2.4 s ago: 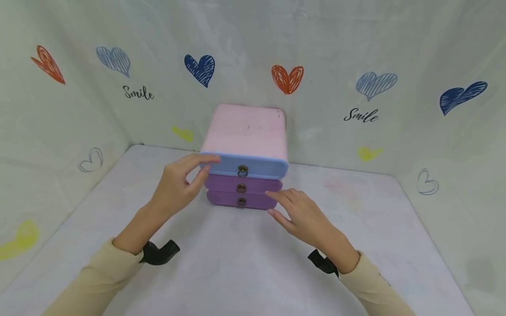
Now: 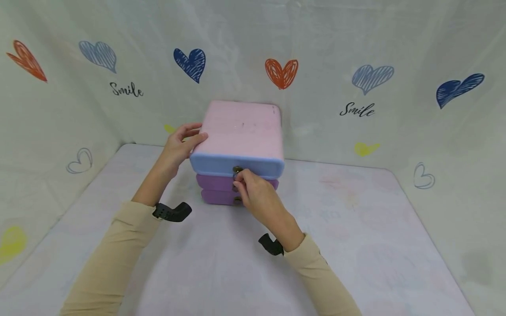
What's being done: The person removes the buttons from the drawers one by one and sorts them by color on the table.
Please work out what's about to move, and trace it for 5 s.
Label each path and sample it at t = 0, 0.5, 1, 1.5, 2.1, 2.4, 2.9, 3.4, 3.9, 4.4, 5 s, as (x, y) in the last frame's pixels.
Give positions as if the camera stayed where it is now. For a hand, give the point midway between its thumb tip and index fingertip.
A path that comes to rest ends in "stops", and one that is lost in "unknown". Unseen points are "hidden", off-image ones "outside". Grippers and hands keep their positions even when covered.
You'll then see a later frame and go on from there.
blue plastic drawer: (237, 165) (237, 170) (236, 177) (235, 181) (234, 185) (233, 187) (234, 190) stops
right hand: (233, 184) (234, 193) (232, 204) (232, 212) (231, 220) (230, 226) (230, 232) (229, 237) (226, 246) stops

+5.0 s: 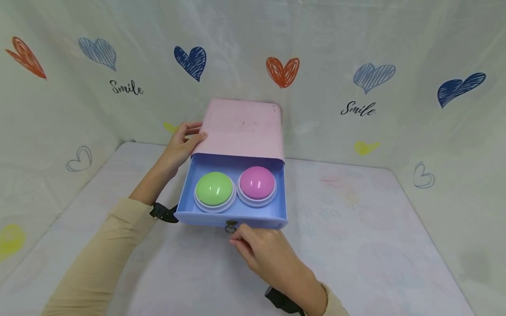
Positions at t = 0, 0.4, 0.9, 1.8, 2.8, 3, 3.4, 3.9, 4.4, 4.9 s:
pink dome button: (257, 186) (257, 186) (257, 186) (257, 186) (256, 186) (256, 186) (255, 184) (264, 175) (285, 167) (304, 170)
right hand: (229, 245) (233, 250) (251, 219) (253, 195) (245, 193) (245, 193) (243, 191) (251, 181) (274, 172) (294, 172)

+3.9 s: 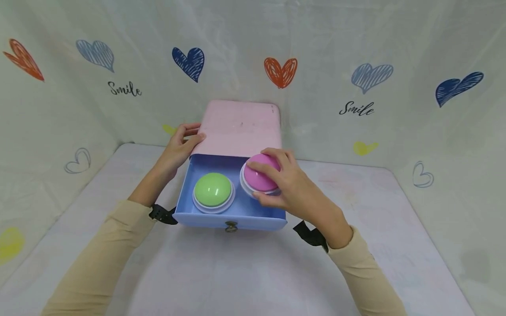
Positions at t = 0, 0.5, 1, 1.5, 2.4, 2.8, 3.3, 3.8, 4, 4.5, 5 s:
pink dome button: (262, 176) (284, 167) (302, 170) (308, 177) (300, 188) (298, 192) stops
right hand: (249, 181) (272, 173) (293, 173) (301, 179) (292, 188) (291, 193) (291, 197) (291, 197) (292, 197) (296, 195) (298, 193)

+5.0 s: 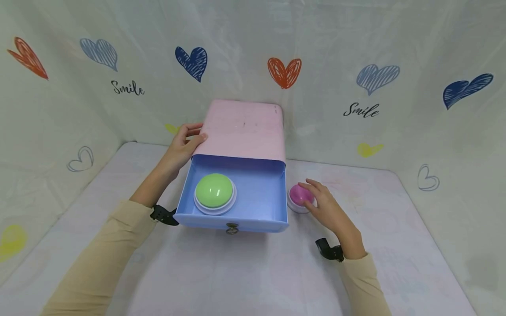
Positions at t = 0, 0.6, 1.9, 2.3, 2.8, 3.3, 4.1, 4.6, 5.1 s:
green dome button: (214, 193) (214, 193) (214, 193) (214, 193) (214, 193) (214, 193) (215, 193) (220, 189) (236, 185)
right hand: (300, 195) (299, 191) (244, 201) (223, 198) (206, 196) (204, 199) (203, 198) (208, 192) (223, 188)

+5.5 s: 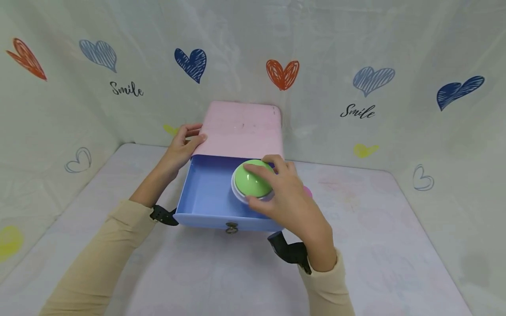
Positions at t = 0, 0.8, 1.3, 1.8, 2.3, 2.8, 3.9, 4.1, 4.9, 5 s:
green dome button: (253, 181) (292, 180) (305, 184) (326, 188) (334, 189) (334, 193) (330, 203) stops
right hand: (243, 184) (286, 183) (302, 187) (322, 191) (331, 190) (333, 194) (330, 202) stops

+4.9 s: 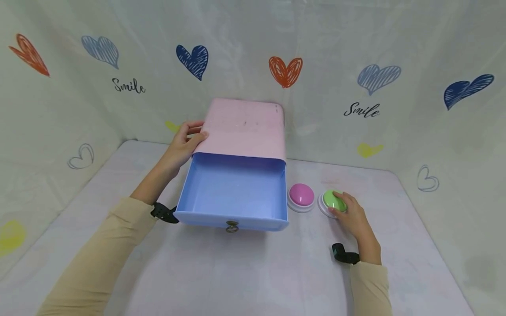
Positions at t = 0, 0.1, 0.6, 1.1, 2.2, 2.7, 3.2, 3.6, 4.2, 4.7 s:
right hand: (333, 202) (333, 202) (335, 192) (324, 199) (237, 249) (228, 246) (227, 243) (228, 242) (228, 238) (231, 227)

